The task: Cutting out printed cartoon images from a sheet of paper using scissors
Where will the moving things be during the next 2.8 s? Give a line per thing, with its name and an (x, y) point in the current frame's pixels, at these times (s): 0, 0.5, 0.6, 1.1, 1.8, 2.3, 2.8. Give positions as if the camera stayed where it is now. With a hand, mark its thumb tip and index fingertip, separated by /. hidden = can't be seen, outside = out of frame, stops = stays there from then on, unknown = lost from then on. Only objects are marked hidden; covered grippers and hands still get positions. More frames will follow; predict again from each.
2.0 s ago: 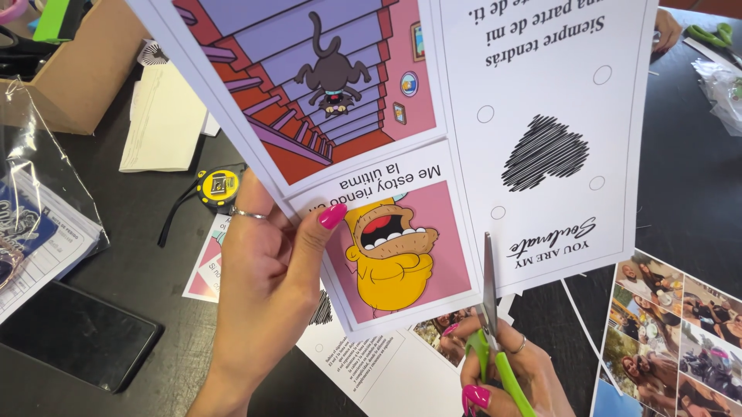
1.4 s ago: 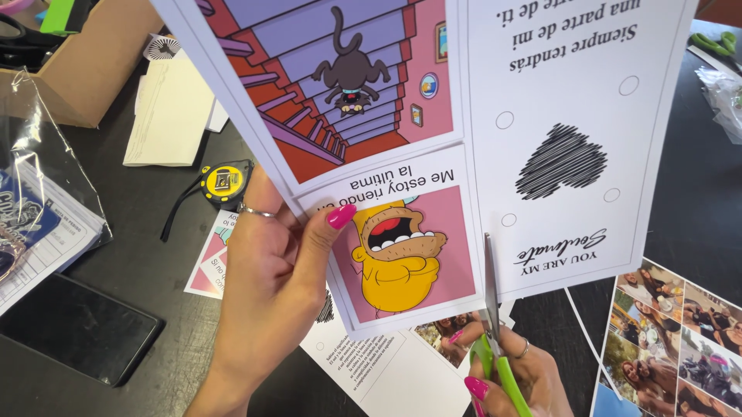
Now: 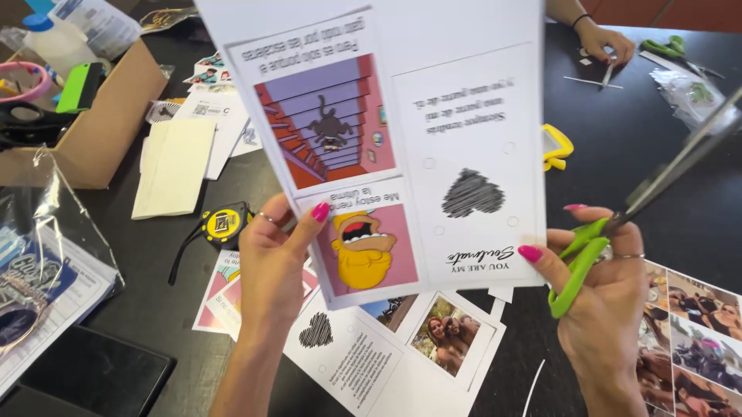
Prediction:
printed sheet with Simpsons cartoons and heart: (392, 122) (440, 119) (440, 129) (418, 118) (414, 118) (495, 248) (514, 314)
green-handled scissors: (614, 222) (635, 227) (639, 227) (546, 254) (523, 257) (667, 232) (656, 217)
left hand: (325, 209)/(322, 195) (333, 217)/(349, 212) (342, 219)/(361, 213) (333, 215)/(305, 166) (329, 225)/(302, 178) (380, 268)/(412, 209) (408, 312)/(459, 256)
right hand: (530, 250)/(577, 215) (557, 220)/(607, 212) (564, 218)/(618, 209) (545, 233)/(587, 216) (533, 233)/(547, 225) (590, 219)/(662, 200) (587, 224)/(650, 199)

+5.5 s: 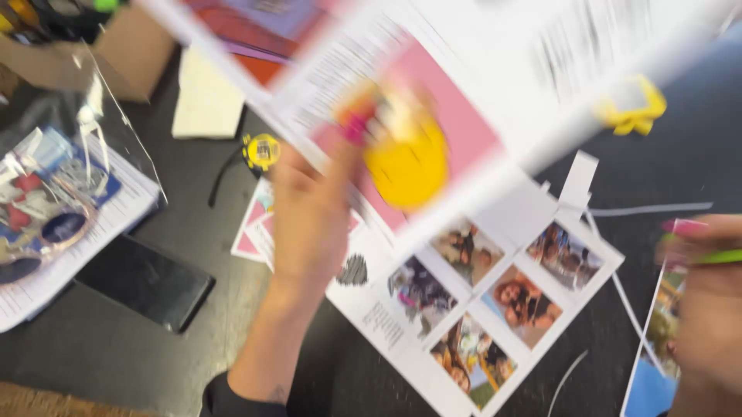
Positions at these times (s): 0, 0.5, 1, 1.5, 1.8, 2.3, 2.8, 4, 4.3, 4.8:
printed sheet with Simpsons cartoons and heart: (429, 58) (553, 48) outside (536, 19) (566, 23) (601, 1) (604, 17) outside outside outside
green-handled scissors: (713, 253) outside (508, 316) (537, 304) (538, 300) (549, 296) (559, 300) stops
left hand: (361, 131)/(364, 95) (441, 219)/(431, 147) (264, 126)/(205, 82) (396, 182)/(364, 116) (415, 194)/(388, 129) (428, 205)/(409, 145) (429, 211)/(410, 145) (434, 225)/(407, 152) stops
right hand: outside/(702, 236) (665, 230)/outside (489, 370)/(447, 298) (498, 338)/(482, 280) (498, 348)/(481, 282) (511, 343)/(493, 274) (512, 327)/(502, 283) (513, 324)/(506, 294) (514, 323)/(509, 297) (516, 321)/(510, 306)

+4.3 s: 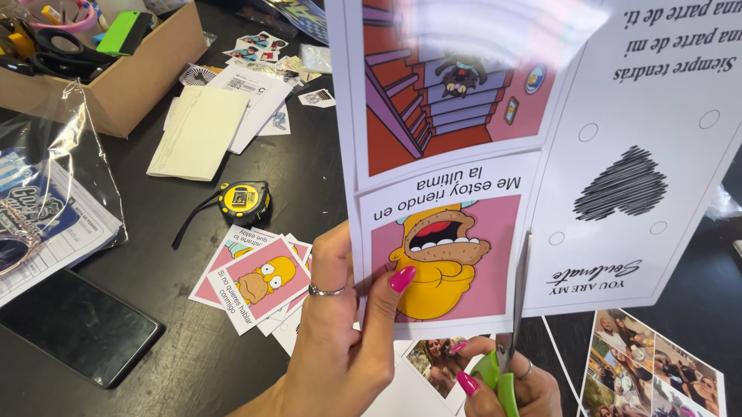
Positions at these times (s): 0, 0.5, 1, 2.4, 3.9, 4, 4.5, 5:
printed sheet with Simpsons cartoons and heart: (539, 137) (545, 131) (570, 148) (587, 158) (610, 161) (614, 160) (611, 163) (566, 139)
green-handled scissors: (504, 354) (503, 353) (506, 377) (512, 387) (524, 402) (523, 403) (522, 402) (530, 346)
left hand: (405, 280)/(388, 218) (405, 281)/(385, 216) (425, 290)/(418, 229) (432, 295)/(421, 232) (451, 300)/(447, 244) (455, 302)/(449, 245) (455, 301)/(449, 247) (436, 278)/(427, 224)
right hand: (465, 380)/(460, 354) (466, 378)/(461, 363) (470, 377)/(484, 330) (469, 366)/(481, 331) (476, 367)/(483, 334) (476, 368)/(484, 331) (475, 355)/(486, 330) (519, 405)/(506, 347)

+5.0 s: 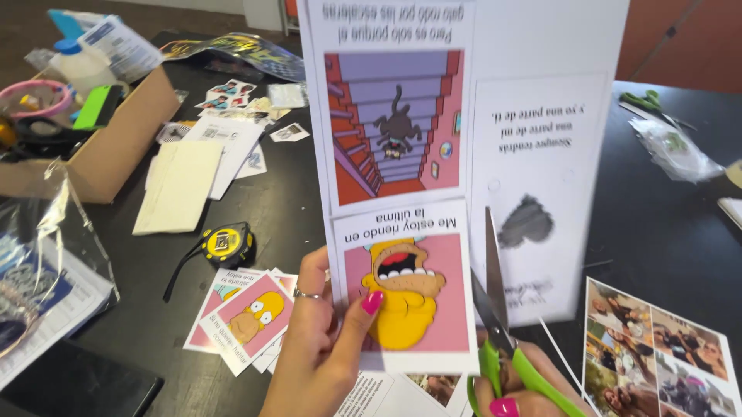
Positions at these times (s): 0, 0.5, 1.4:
printed sheet with Simpsons cartoons and heart: (466, 151) (529, 186) (476, 201)
green-handled scissors: (503, 342) (539, 335) (497, 333)
left hand: (372, 296)/(363, 246) (453, 336)/(439, 299) (392, 299)/(388, 264)
right hand: (498, 402)/(483, 346) (514, 340)/(506, 310) (460, 362)/(462, 322)

